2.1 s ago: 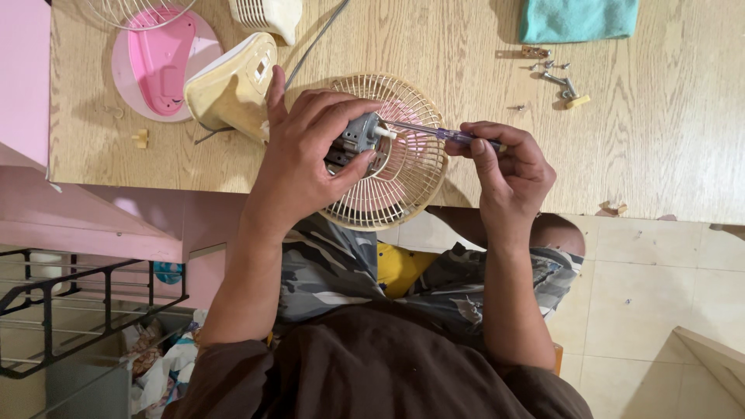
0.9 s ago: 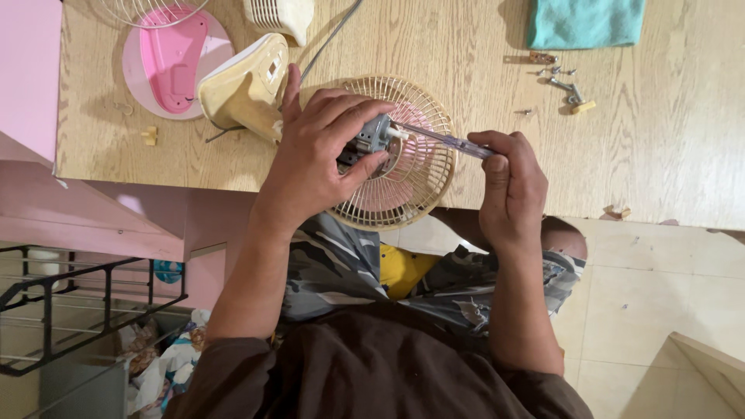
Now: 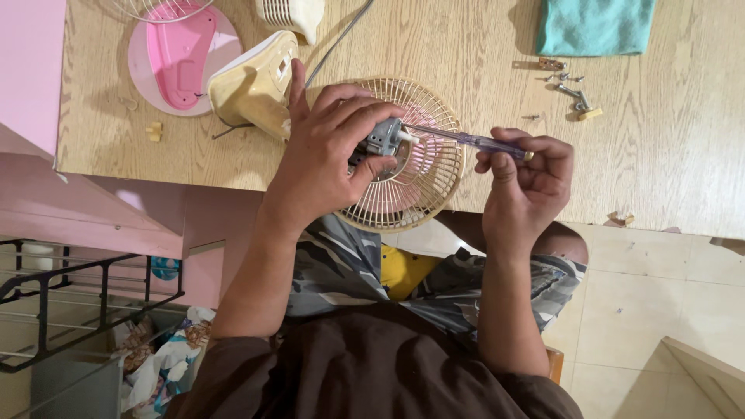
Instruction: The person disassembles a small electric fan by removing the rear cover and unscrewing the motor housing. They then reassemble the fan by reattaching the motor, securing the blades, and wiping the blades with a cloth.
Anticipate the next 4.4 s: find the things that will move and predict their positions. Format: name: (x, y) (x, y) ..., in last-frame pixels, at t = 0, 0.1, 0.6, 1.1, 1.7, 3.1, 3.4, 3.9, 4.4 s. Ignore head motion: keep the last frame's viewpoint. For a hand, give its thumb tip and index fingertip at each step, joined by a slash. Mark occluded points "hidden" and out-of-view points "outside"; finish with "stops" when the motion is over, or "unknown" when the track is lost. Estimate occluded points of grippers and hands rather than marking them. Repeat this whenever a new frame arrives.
purple-handled screwdriver: (468, 139) (468, 141) (468, 140) (471, 133) (470, 132) (470, 140) (468, 139) (465, 149) (457, 162)
left hand: (400, 165)/(400, 113) (400, 166)/(400, 114) (407, 166)/(399, 114) (397, 101)/(402, 112) (411, 96)/(395, 118) (393, 155)/(399, 118) stops
right hand: (501, 152)/(522, 142) (507, 159)/(517, 140) (511, 154)/(525, 135) (512, 146)/(534, 134) (514, 144)/(534, 130) (513, 148)/(515, 140) (508, 147)/(511, 140) (496, 164)/(505, 160) (483, 183)/(497, 183)

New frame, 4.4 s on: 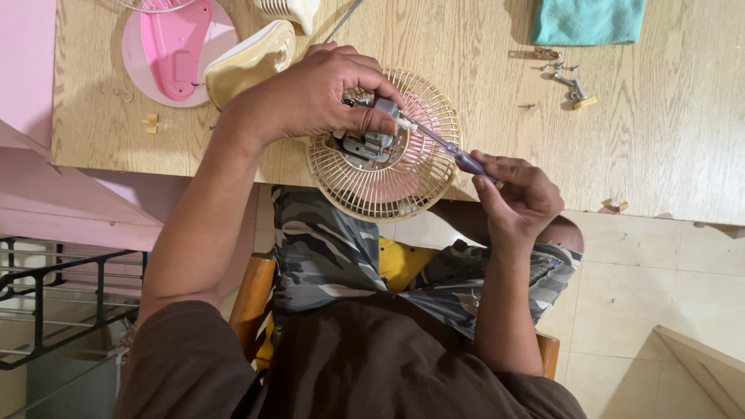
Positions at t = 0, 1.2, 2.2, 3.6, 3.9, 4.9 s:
purple-handled screwdriver: (454, 151) (470, 123) (467, 125) (468, 128) (467, 129) (507, 137)
left hand: (393, 139)/(398, 108) (394, 138)/(399, 107) (394, 139)/(399, 106) (394, 136)/(401, 107) (396, 130)/(398, 107) (427, 172)/(442, 116)
right hand: (480, 172)/(494, 171) (510, 136)/(524, 114) (510, 139)/(531, 116) (513, 140)/(519, 118) (501, 142)/(513, 128) (532, 156)/(546, 147)

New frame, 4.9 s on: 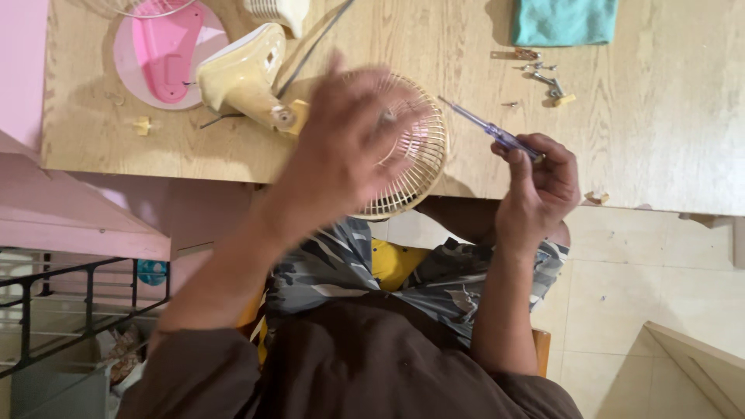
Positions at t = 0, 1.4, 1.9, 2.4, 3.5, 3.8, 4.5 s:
purple-handled screwdriver: (491, 129) (519, 152) (529, 157) stops
left hand: (416, 165)/(428, 109) (464, 189)/(480, 175) (377, 151)/(385, 85) (374, 146)/(388, 93) (483, 178)/(505, 151) (526, 163)/(526, 146) (518, 163)/(516, 152)
right hand: (517, 149)/(530, 140) (504, 155)/(517, 139) (403, 132)/(409, 96) (410, 121)/(401, 101) (528, 145)/(539, 144) (530, 166)/(543, 161) (522, 167)/(533, 154)

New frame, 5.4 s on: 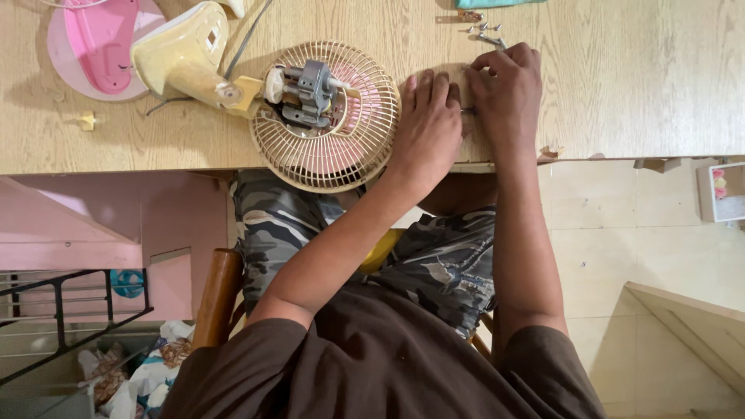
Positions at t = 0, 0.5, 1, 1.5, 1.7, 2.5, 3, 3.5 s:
gray gearbox cover: (317, 81) (317, 81) (317, 81) (317, 81) (317, 81) (320, 89) (323, 87) (339, 91)
small metal screw: (484, 69) (486, 65) (464, 64) stops
left hand: (455, 122)/(445, 89) (465, 129)/(449, 84) (457, 126)/(450, 100) (344, 133)/(342, 113) (308, 116)/(305, 68) (315, 102)/(324, 76) (319, 97)/(324, 85) (326, 98)/(330, 79)
right hand: (472, 70)/(480, 64) (478, 64)/(482, 60) (481, 68)/(485, 65) (363, 127)/(370, 82) (326, 130)/(343, 58) (319, 120)/(332, 65) (323, 121)/(336, 65) (339, 118)/(346, 68)

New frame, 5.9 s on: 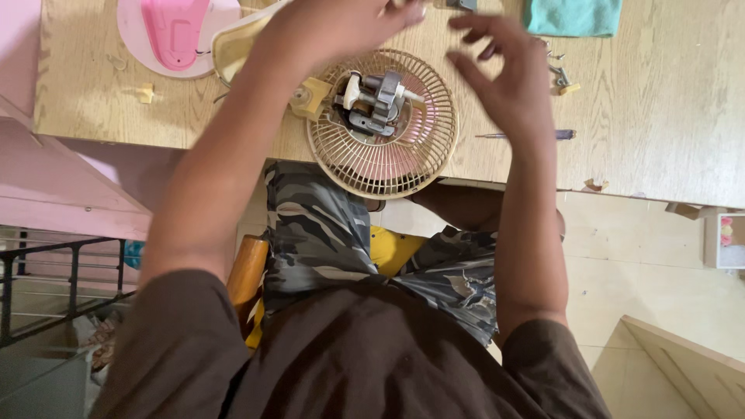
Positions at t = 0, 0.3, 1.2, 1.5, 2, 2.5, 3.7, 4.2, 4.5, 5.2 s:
fan motor with round grille: (382, 121) (385, 120) (388, 122) (390, 124) (388, 124) (388, 124) (391, 119) (393, 112) (399, 108) (400, 111)
cream fan base: (241, 49) (241, 49) (241, 49) (241, 49) (241, 49) (241, 49) (241, 49) (249, 72) (251, 75) (252, 83)
white shaft with yellow gear: (406, 93) (414, 93) (423, 96) (470, 85) (492, 31) (482, 29) (470, 55) hidden hidden hidden
white plastic cam wheel: (353, 91) (353, 91) (353, 91) (353, 91) (353, 91) (353, 91) (353, 91) (353, 91) (353, 91) (366, 104)
left hand: (420, 18)/(414, 7) (388, 126)/(396, 66) (388, 125)/(394, 71) (396, 127)/(396, 71) (465, 107)/(431, 63) (475, 105)/(422, 74) (368, 119)/(366, 76) (335, 121)/(344, 71) (336, 118)/(338, 89) (378, 101)/(376, 78)
right hand: (453, 59)/(456, 31) (420, 114)/(429, 89) (434, 105)/(440, 97) (482, 89)/(486, 88) (512, 32)/(514, 26) (503, 34)/(505, 19) (397, 135)/(426, 85) (384, 124)/(409, 70) (402, 114)/(421, 62) (399, 107)/(416, 71)

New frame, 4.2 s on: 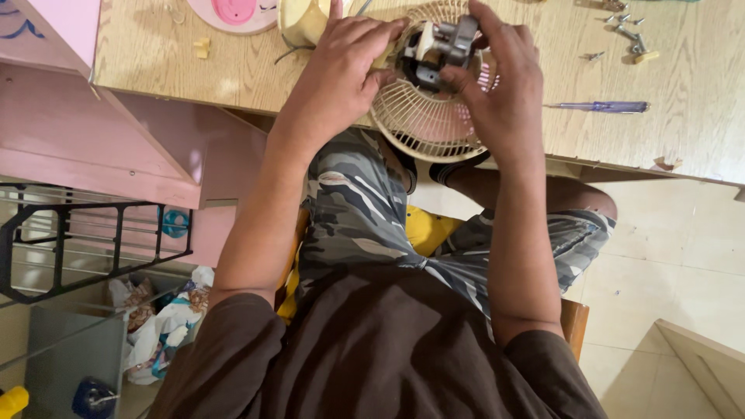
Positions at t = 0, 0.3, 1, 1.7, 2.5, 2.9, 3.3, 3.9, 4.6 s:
fan motor with round grille: (440, 77) (448, 72) (448, 76) (445, 76) (447, 69) (445, 72) (446, 72) (459, 79) (477, 79)
white plastic cam wheel: (426, 41) (426, 41) (436, 36) (431, 33) (408, 99) (397, 107) (403, 117) (403, 117) hidden
left hand: (387, 75)/(403, 19) (387, 73)/(394, 40) (439, 48)/(442, 19) (433, 43)/(440, 27) (407, 110)/(417, 84) (391, 112)/(403, 91) (361, 80)/(386, 28) (373, 71)/(392, 41) (362, 62)/(392, 42)
right hand: (440, 76)/(476, 12) (459, 66)/(489, 4) (457, 58)/(482, 16) (460, 49)/(482, 8) (447, 71)/(490, 1) (447, 69)/outside (436, 73)/(486, 2) (466, 69)/(494, 19) (487, 70)/(523, 14)

